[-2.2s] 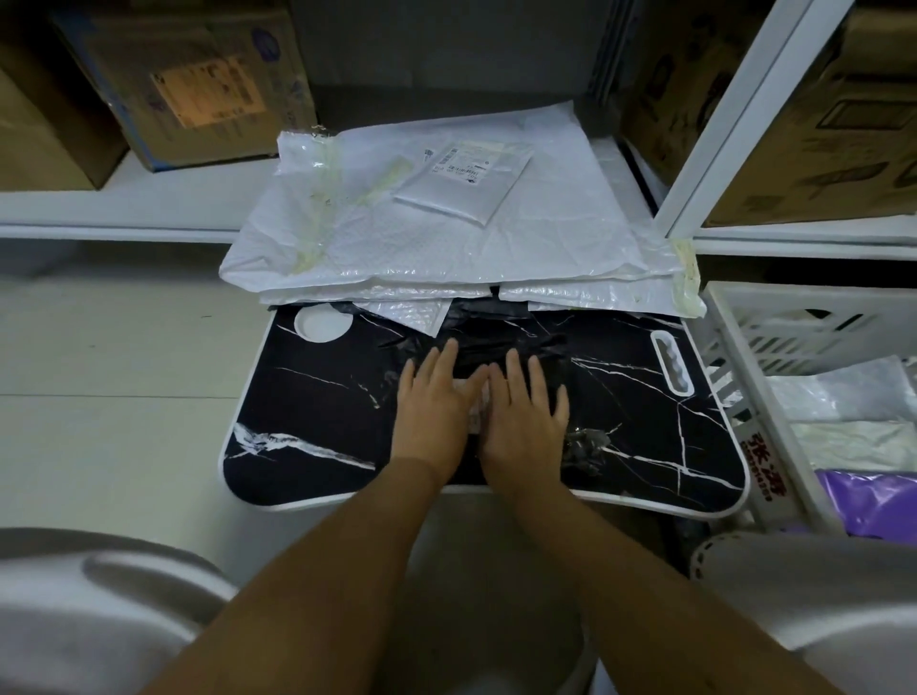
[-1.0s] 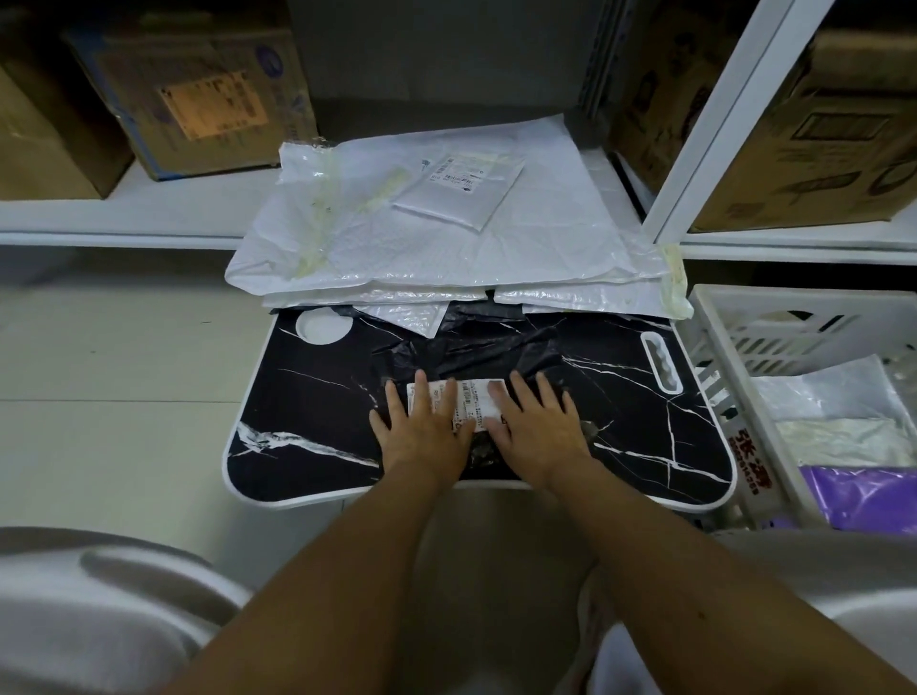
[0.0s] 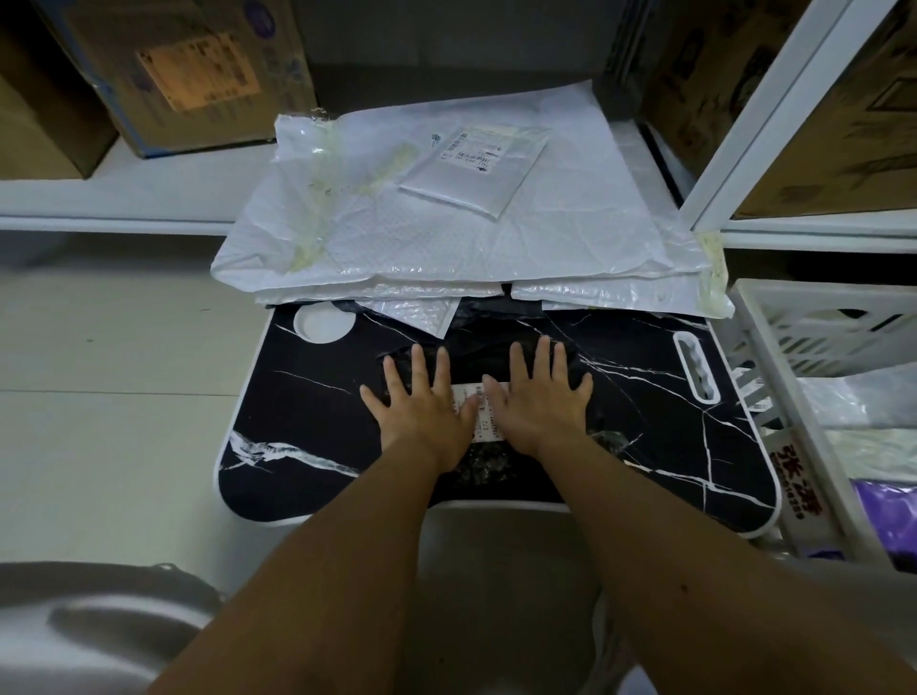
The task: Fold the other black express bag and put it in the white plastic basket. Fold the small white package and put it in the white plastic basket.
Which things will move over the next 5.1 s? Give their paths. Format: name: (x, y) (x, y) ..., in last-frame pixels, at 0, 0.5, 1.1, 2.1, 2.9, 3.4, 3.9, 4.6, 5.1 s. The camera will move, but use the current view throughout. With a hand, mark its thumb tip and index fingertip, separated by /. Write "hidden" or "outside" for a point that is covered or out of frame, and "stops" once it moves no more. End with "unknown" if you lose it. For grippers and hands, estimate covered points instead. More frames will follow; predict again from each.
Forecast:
black express bag with white label: (481, 410) (491, 418) (519, 407) outside hidden hidden (833, 418) stops
left hand: (474, 390)/(438, 346) (410, 400)/(391, 373) (450, 413)/(427, 385) (887, 397)/(864, 387) unknown
right hand: (489, 377)/(519, 343) (580, 386)/(609, 364) (619, 396)/(627, 388) outside unknown

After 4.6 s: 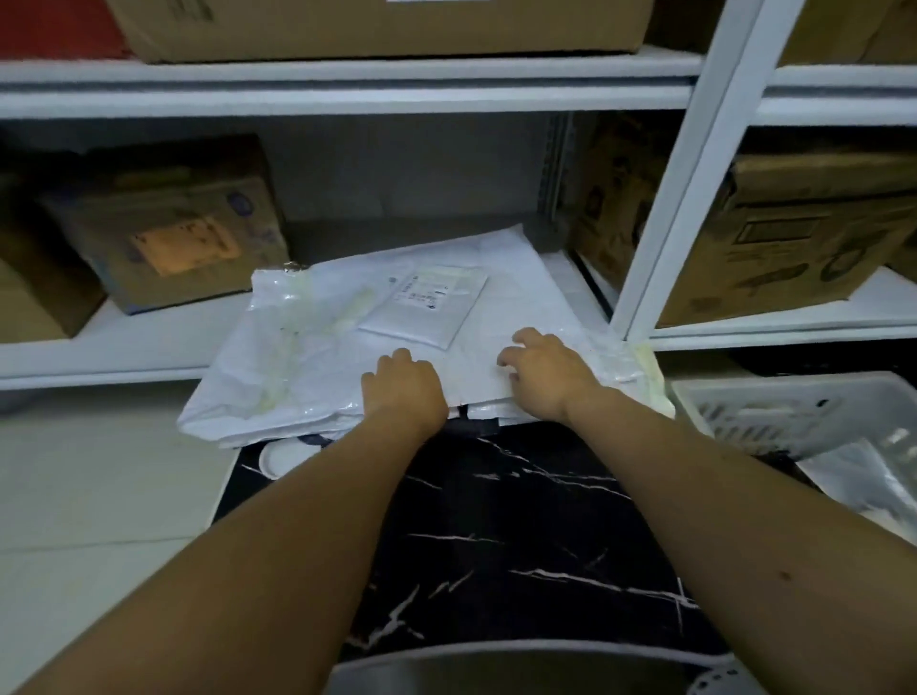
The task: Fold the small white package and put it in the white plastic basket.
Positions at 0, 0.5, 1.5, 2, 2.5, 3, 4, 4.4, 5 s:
small white package: (424, 305) (430, 306) (456, 477) (468, 522) (471, 513) (469, 513) (477, 520) (482, 524) (470, 531)
left hand: (423, 390)/(418, 372) (395, 407)/(388, 382) (399, 626)/(399, 594) (398, 640)/(399, 610) (428, 609)/(420, 533) (430, 610)/(424, 545) (467, 513)/(471, 470) (471, 508)/(466, 472) (452, 536)/(424, 517)
right hand: (518, 372)/(499, 356) (457, 381)/(444, 344) (462, 651)/(457, 607) (451, 681)/(447, 642) (433, 646)/(449, 590) (433, 644)/(438, 601) (469, 508)/(480, 465) (475, 501)/(495, 460) (463, 541)/(494, 530)

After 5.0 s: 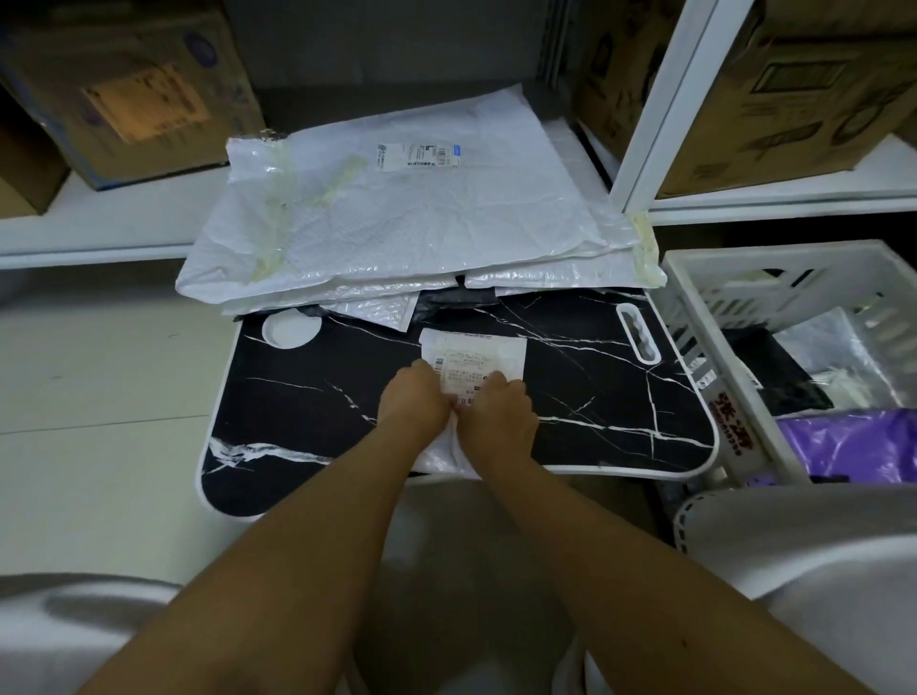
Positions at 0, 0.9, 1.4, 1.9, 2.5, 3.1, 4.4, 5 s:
small white package: (467, 394) (482, 388) (485, 388) (482, 393) (492, 377) (645, 270) (814, 353) (786, 367)
left hand: (452, 391)/(425, 377) (483, 399)/(480, 352) (475, 397)/(491, 349) (443, 400)/(423, 364) (449, 395)/(437, 373) (622, 290)/(629, 258) (764, 340)/(763, 334) (770, 342)/(763, 333)
right hand: (462, 394)/(491, 385) (486, 398)/(489, 351) (491, 390)/(494, 341) (529, 413)/(556, 379) (502, 391)/(507, 387) (697, 278)/(678, 275) (787, 367)/(793, 358) (745, 377)/(756, 374)

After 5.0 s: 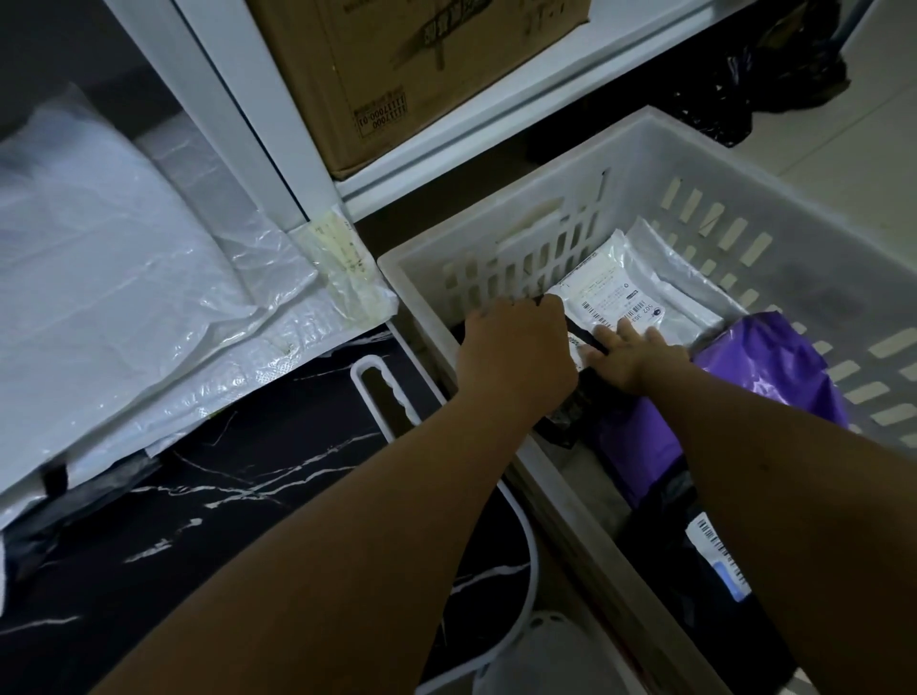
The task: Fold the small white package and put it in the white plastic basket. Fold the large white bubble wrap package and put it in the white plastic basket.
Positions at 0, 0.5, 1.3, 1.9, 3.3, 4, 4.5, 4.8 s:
large white bubble wrap package: (72, 287) (72, 287) (72, 287) (85, 295) (223, 432) (267, 444) stops
left hand: (562, 331)/(551, 318) (537, 338)/(532, 331) outside outside outside outside outside outside
right hand: (582, 345)/(599, 325) (586, 298)/(597, 325) (118, 444)/(129, 405) outside outside outside outside outside/(180, 599)

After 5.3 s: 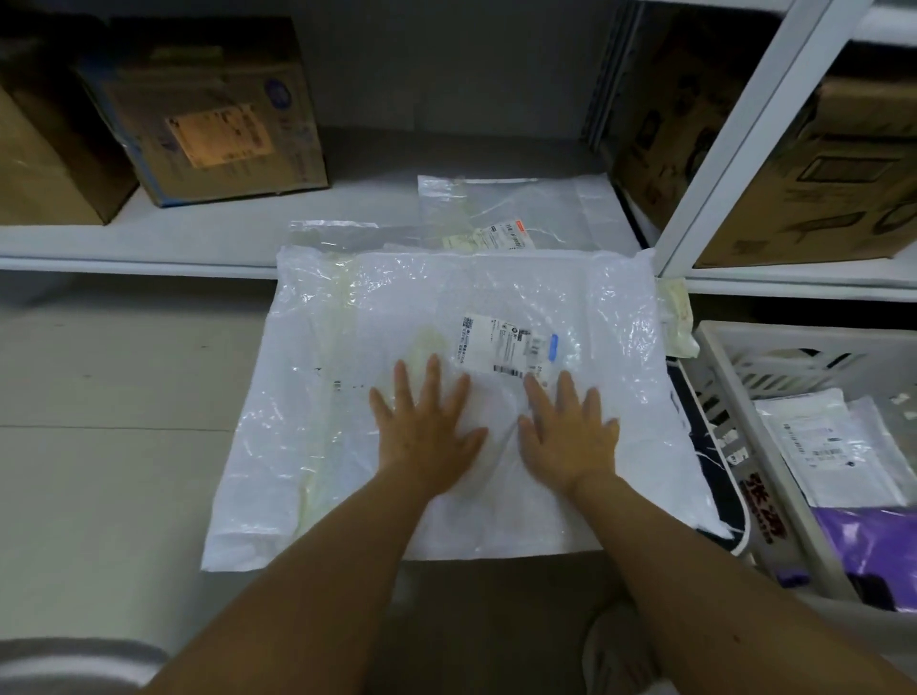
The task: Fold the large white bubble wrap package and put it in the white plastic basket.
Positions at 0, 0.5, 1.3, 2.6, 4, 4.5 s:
large white bubble wrap package: (466, 398) (461, 393) (471, 390) (488, 410) (473, 411) (463, 403)
left hand: (484, 423)/(458, 367) (517, 359)/(487, 316) (429, 328)/(409, 286) (369, 430)/(336, 399) (502, 439)/(485, 395) (577, 366)/(564, 312)
right hand: (521, 416)/(533, 374) (521, 359)/(539, 336) (470, 328)/(484, 290) (392, 426)/(415, 386) (521, 448)/(544, 416) (596, 421)/(622, 388)

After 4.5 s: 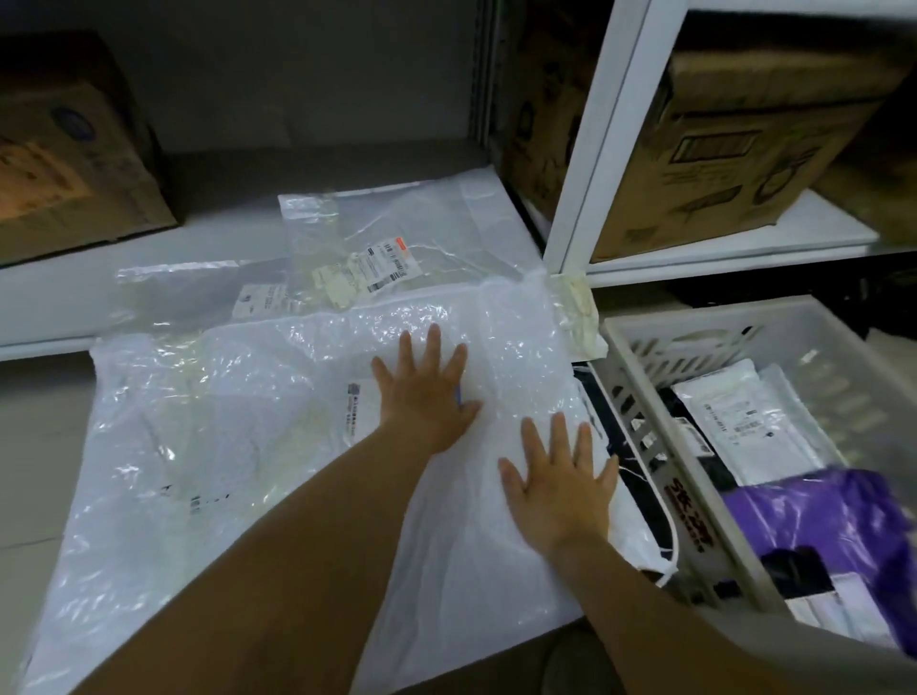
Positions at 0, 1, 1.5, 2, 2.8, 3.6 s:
large white bubble wrap package: (351, 466) (356, 469) (364, 475) (367, 486) (341, 515) (772, 423)
left hand: (479, 395)/(458, 335) (503, 439)/(513, 407) (289, 465)/(301, 423) (154, 557)/(67, 503) (107, 567)/(78, 542) (596, 338)/(590, 298)
right hand: (506, 455)/(532, 410) (505, 457)/(531, 411) (556, 463)/(585, 442) (596, 468)/(624, 430) (523, 449)/(524, 426) outside

